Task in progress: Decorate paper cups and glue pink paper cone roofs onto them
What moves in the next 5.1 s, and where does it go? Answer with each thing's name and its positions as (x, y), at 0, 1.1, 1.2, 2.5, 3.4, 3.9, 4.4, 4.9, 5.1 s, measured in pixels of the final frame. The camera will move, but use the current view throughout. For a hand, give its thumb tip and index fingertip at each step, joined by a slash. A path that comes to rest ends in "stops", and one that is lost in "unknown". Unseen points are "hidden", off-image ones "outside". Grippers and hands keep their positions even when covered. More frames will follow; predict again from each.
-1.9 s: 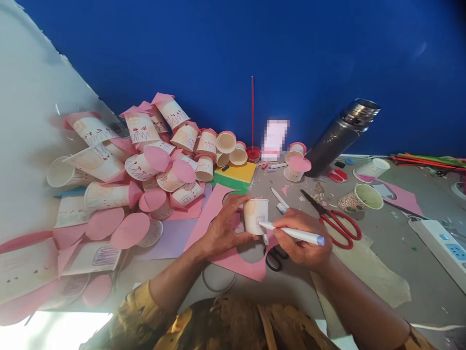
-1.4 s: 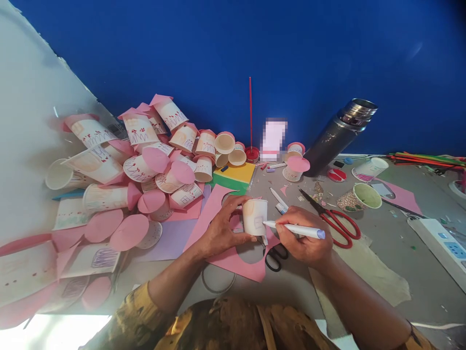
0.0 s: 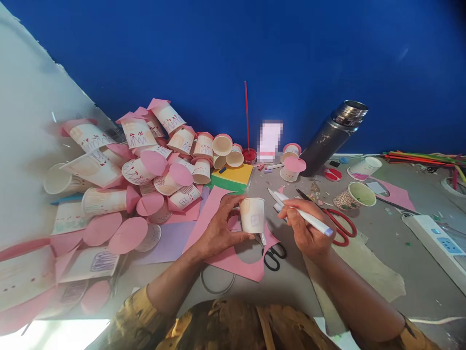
white paper cup with drawn window: (253, 215) (255, 212) (256, 212) (252, 214) (258, 206) (255, 206) (257, 201) (249, 197) (252, 199)
white marker with pale lavender end: (306, 218) (279, 210) (279, 209) (293, 197) (299, 215) (287, 222) (285, 222) (296, 225) (293, 222)
left hand: (255, 238)/(248, 198) (261, 237)/(244, 194) (260, 236)/(243, 194) (238, 224)/(253, 204) (235, 212)/(250, 204) (243, 209)/(246, 225) (241, 207)/(256, 220) (241, 205)/(241, 207) (247, 207)/(248, 211)
right hand: (288, 210)/(282, 205) (269, 231)/(268, 191) (268, 231)/(267, 191) (283, 199)/(280, 187) (285, 208)/(285, 206) (279, 212)/(275, 212) (278, 214)/(272, 214) (283, 216)/(277, 209) (281, 215)/(275, 211)

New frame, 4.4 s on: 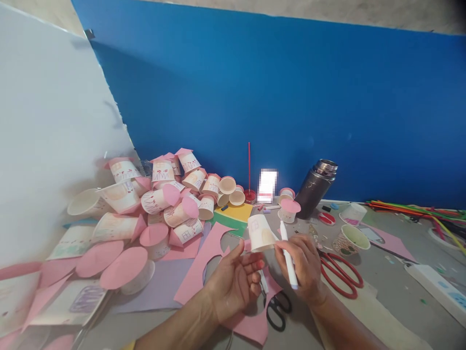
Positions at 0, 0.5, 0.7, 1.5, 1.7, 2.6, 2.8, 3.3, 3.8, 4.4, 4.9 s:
white marker with pale lavender end: (288, 256) (298, 254) (295, 252) (289, 250) (290, 251) (295, 251) (296, 251) (294, 251) (296, 251) (298, 251) (302, 249)
left hand: (245, 241)/(260, 255) (245, 239)/(246, 241) (252, 241)/(252, 247) (257, 243)/(260, 253) (257, 244)/(260, 253) (257, 244)/(260, 251) (258, 244)/(260, 252) stops
right hand: (281, 249)/(276, 246) (286, 248)/(280, 237) (284, 246)/(278, 239) (279, 245)/(275, 238) (279, 244)/(276, 238) (285, 243)/(281, 240) (285, 243)/(281, 240) (284, 244)/(279, 241) (286, 243)/(282, 241) (287, 242)/(283, 242) (290, 241)/(286, 242)

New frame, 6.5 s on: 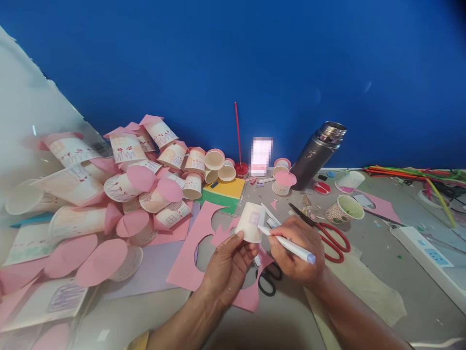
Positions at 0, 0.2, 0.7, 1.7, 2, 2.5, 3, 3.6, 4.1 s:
white paper cup with drawn window: (250, 223) (251, 223) (252, 223) (257, 225) (265, 235) (264, 232) (263, 229) (241, 212) (241, 212)
white marker with pale lavender end: (287, 244) (289, 242) (294, 240) (307, 215) (300, 218) (296, 216) (299, 218) (283, 208) hidden
left hand: (243, 233)/(248, 234) (244, 233)/(248, 234) (244, 233)/(248, 235) (241, 232)/(245, 235) (245, 233)/(249, 238) (249, 234)/(251, 237) (261, 243)/(261, 246) (227, 225)/(230, 226) (229, 226)/(232, 225)
right hand: (273, 234)/(271, 237) (275, 232)/(272, 236) (280, 229)/(276, 232) (294, 210)/(288, 203) (284, 221)/(280, 201) (276, 221)/(276, 201) (277, 219)/(279, 198) (284, 208)/(278, 200) (279, 216)/(274, 210)

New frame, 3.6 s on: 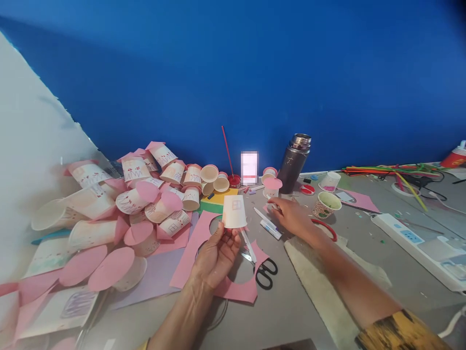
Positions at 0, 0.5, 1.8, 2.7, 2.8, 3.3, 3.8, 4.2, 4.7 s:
white marker with dark purple end: (264, 218) (264, 218) (274, 204) (275, 214) (272, 222) (263, 230) (262, 230) (266, 226) (268, 226)
left hand: (223, 226)/(225, 225) (225, 226)/(228, 224) (223, 226)/(226, 221) (224, 226)/(229, 222) (225, 226)/(230, 224) (232, 226)/(235, 227) (233, 226)/(238, 227) (233, 229)/(237, 228) (232, 229)/(235, 229)
right hand: (273, 208)/(268, 202) (271, 217)/(267, 212) (274, 200)/(269, 195) (269, 216)/(267, 216) (264, 225)/(262, 224) (257, 230)/(254, 230) (257, 230)/(255, 231) (260, 226)/(257, 229) (263, 225)/(260, 228)

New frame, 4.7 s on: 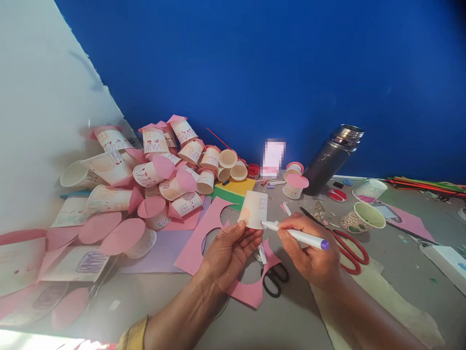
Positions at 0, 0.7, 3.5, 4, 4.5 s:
white marker with dark purple end: (296, 234) (299, 242) (415, 203) (430, 215) (310, 239)
right hand: (285, 229)/(281, 232) (286, 237)/(282, 239) (420, 191)/(416, 203) (453, 209)/(439, 222) (302, 240)/(303, 240)

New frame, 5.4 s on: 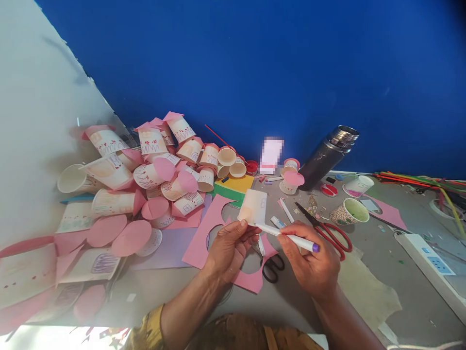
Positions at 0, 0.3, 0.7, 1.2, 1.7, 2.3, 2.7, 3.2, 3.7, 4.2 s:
white paper cup with drawn window: (253, 208) (255, 208) (257, 210) (259, 213) (259, 214) (261, 216) (259, 214) (257, 213) (258, 214) (266, 220)
white marker with dark purple end: (288, 236) (294, 234) (296, 238) (301, 238) (302, 242) (305, 247) (311, 245) (283, 244) (291, 243) (328, 217)
right hand: (282, 234)/(282, 237) (287, 232)/(287, 236) (290, 234)/(289, 238) (295, 236)/(293, 240) (296, 239)/(295, 243) (302, 242)/(301, 246) (306, 240)/(306, 244) (280, 241)/(278, 244) (286, 240)/(284, 244) (324, 221)/(320, 213)

